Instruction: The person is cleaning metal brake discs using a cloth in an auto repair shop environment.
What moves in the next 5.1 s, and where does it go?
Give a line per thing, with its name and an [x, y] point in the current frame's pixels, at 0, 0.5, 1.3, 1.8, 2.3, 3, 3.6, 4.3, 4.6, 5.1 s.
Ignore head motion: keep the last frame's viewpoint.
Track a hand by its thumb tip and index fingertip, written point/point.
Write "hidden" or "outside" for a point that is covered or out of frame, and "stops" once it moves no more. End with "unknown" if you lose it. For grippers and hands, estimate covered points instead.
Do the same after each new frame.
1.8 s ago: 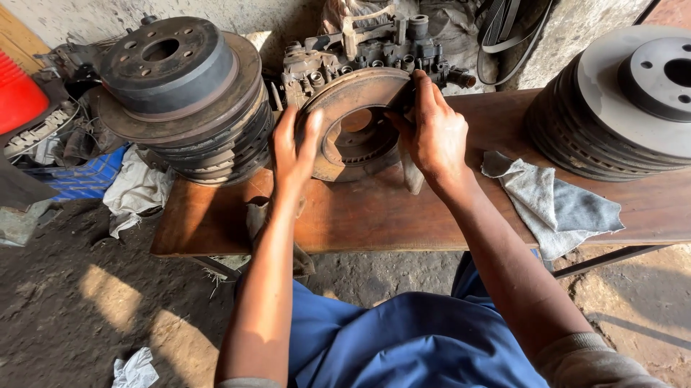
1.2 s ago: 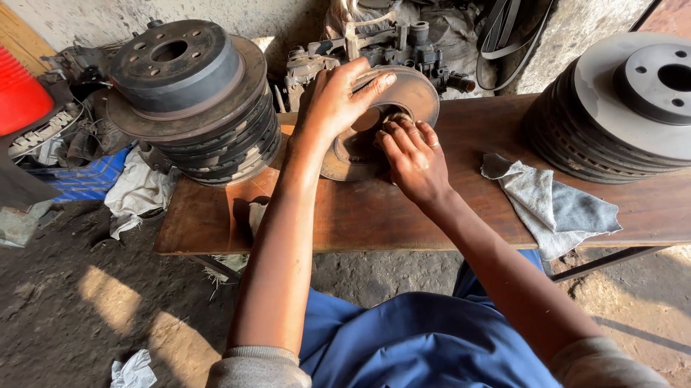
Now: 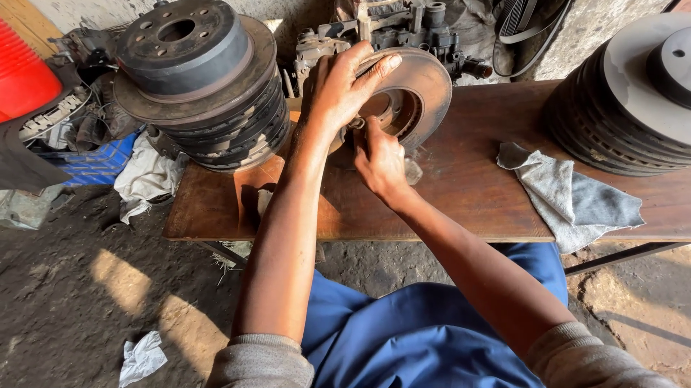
dirty tan cloth: [378, 149] [346, 163] [387, 154] [385, 163] [383, 139] [370, 114] [366, 145] [365, 150] [384, 161] [361, 149]
left hand: [393, 63]/[371, 43] [387, 66]/[367, 43] [376, 67]/[354, 44] [381, 58]/[362, 43] [387, 57]/[365, 38] [397, 53]/[376, 55] [393, 57]/[370, 47] [388, 54]/[365, 36] [390, 54]/[368, 37] [394, 53]/[371, 36]
right hand: [362, 147]/[366, 137] [359, 140]/[356, 110] [403, 124]/[395, 117] [396, 134]/[397, 127] [388, 141]/[368, 118] [374, 137]/[365, 110] [373, 95]/[363, 98] [374, 144]/[361, 118] [386, 133]/[368, 109] [365, 135]/[356, 108]

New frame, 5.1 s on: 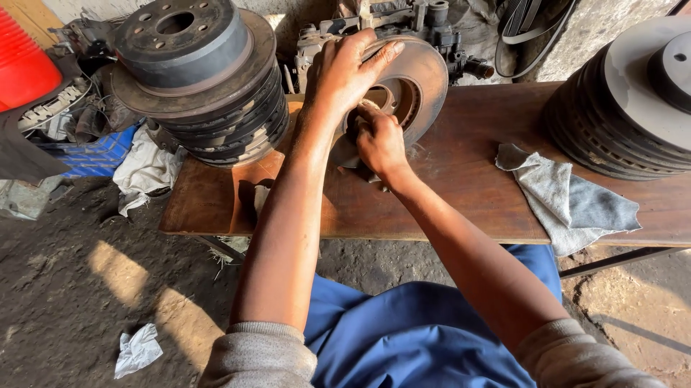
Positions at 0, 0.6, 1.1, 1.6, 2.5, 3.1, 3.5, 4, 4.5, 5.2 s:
rusty metal brake disc: [383, 100] [384, 101] [384, 98] [386, 100] [381, 103] [397, 101] [415, 110] [423, 166] [410, 170] [395, 165]
dirty tan cloth: [363, 145] [364, 140] [365, 130] [358, 158] [404, 177] [399, 212] [445, 184] [460, 256] [457, 263] [464, 235]
left hand: [399, 48]/[376, 30] [400, 49]/[380, 48] [402, 48]/[384, 49] [403, 50]/[385, 45] [392, 44]/[377, 29] [433, 42]/[406, 25] [450, 88]/[445, 66] [425, 205]/[444, 147] [429, 230]/[428, 160] [416, 230]/[415, 154]
right hand: [367, 131]/[359, 104] [394, 125]/[392, 131] [393, 95]/[388, 90] [369, 115]/[366, 108] [430, 134]/[430, 146] [386, 161]/[403, 133] [487, 89]/[437, 110] [441, 175]/[439, 180] [417, 197]/[432, 207] [466, 169]/[467, 191]

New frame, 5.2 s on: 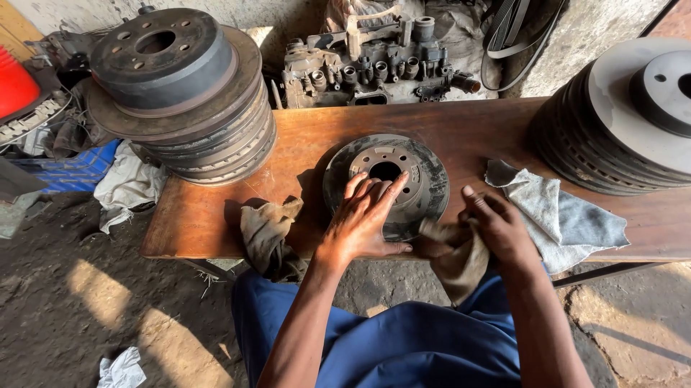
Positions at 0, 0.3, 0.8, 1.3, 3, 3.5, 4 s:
dirty tan cloth: [457, 257] [487, 181] [472, 189] [423, 144] [418, 147] [422, 142] [420, 148]
left hand: [408, 251]/[406, 174] [413, 250]/[404, 176] [407, 244]/[399, 174] [415, 235]/[396, 175] unknown
right hand: [458, 189]/[459, 210] [509, 134]/[524, 139] [462, 199]/[468, 175] [422, 148]/[421, 132] [419, 159]/[412, 143] [415, 155]/[412, 144] [417, 151]/[409, 141]

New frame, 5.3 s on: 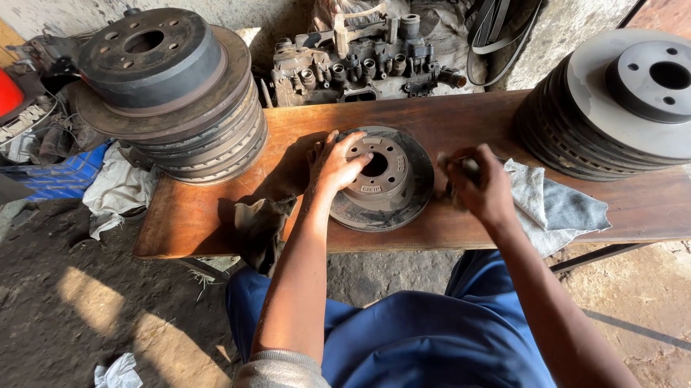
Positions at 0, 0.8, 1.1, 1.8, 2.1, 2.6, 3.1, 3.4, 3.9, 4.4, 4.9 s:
dirty tan cloth: [458, 181] [424, 163] [421, 149] [419, 183] [416, 187] [422, 165] [418, 150] [423, 161] [417, 187] [417, 217] [429, 166]
right hand: [442, 168]/[451, 164] [422, 191]/[412, 170] [421, 178]/[408, 159] [414, 222]/[401, 194] [416, 219]/[404, 193] [419, 192]/[408, 170] [415, 180]/[406, 160] [414, 195]/[407, 171] [408, 222]/[398, 198] [422, 216]/[417, 208] [427, 163]/[431, 154]

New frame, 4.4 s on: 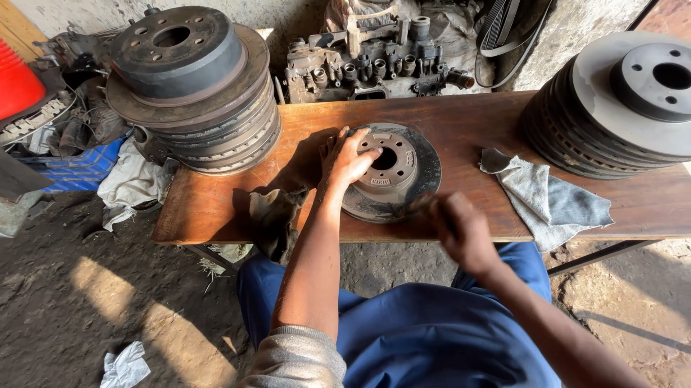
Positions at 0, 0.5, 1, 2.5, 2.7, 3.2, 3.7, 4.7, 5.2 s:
rusty metal brake disc: [383, 171] [385, 172] [386, 172] [387, 171] [387, 171] [388, 171] [386, 170] [365, 168] [364, 170]
dirty tan cloth: [424, 208] [436, 162] [439, 162] [436, 147] [437, 153] [436, 188] [427, 201] [394, 134] [401, 140]
left hand: [381, 152]/[371, 131] [381, 152]/[372, 132] [383, 153]/[376, 134] [383, 154]/[377, 136] [382, 153]/[376, 134] [382, 151]/[374, 132] [381, 151]/[372, 132] [351, 153]/[327, 143] [359, 155]/[337, 130]
right hand: [429, 207]/[425, 200] [434, 160]/[438, 151] [438, 160]/[440, 154] [431, 144]/[435, 139] [435, 153]/[439, 148] [433, 192]/[439, 186] [422, 202]/[429, 199] [388, 137]/[385, 127] [398, 146]/[391, 139]

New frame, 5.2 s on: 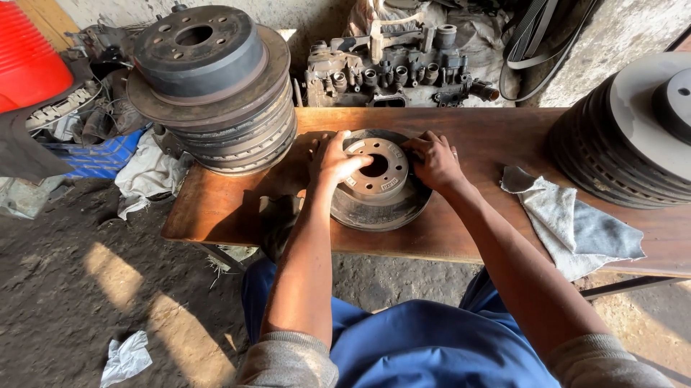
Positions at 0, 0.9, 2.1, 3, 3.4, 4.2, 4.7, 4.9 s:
dirty tan cloth: [415, 151] [414, 200] [414, 159] [397, 205] [382, 226] [420, 154] [408, 137] [412, 142]
left hand: [371, 163]/[350, 136] [369, 159]/[343, 140] [364, 160]/[340, 145] [368, 158]/[342, 145] [367, 158]/[341, 145] [369, 157]/[335, 145] [366, 153]/[326, 145] [368, 152]/[327, 145]
right hand: [411, 156]/[404, 149] [414, 204]/[408, 197] [412, 169]/[404, 154] [393, 218]/[391, 206] [385, 242]/[381, 235] [410, 184]/[409, 161] [408, 173]/[400, 147] [407, 185]/[403, 155]

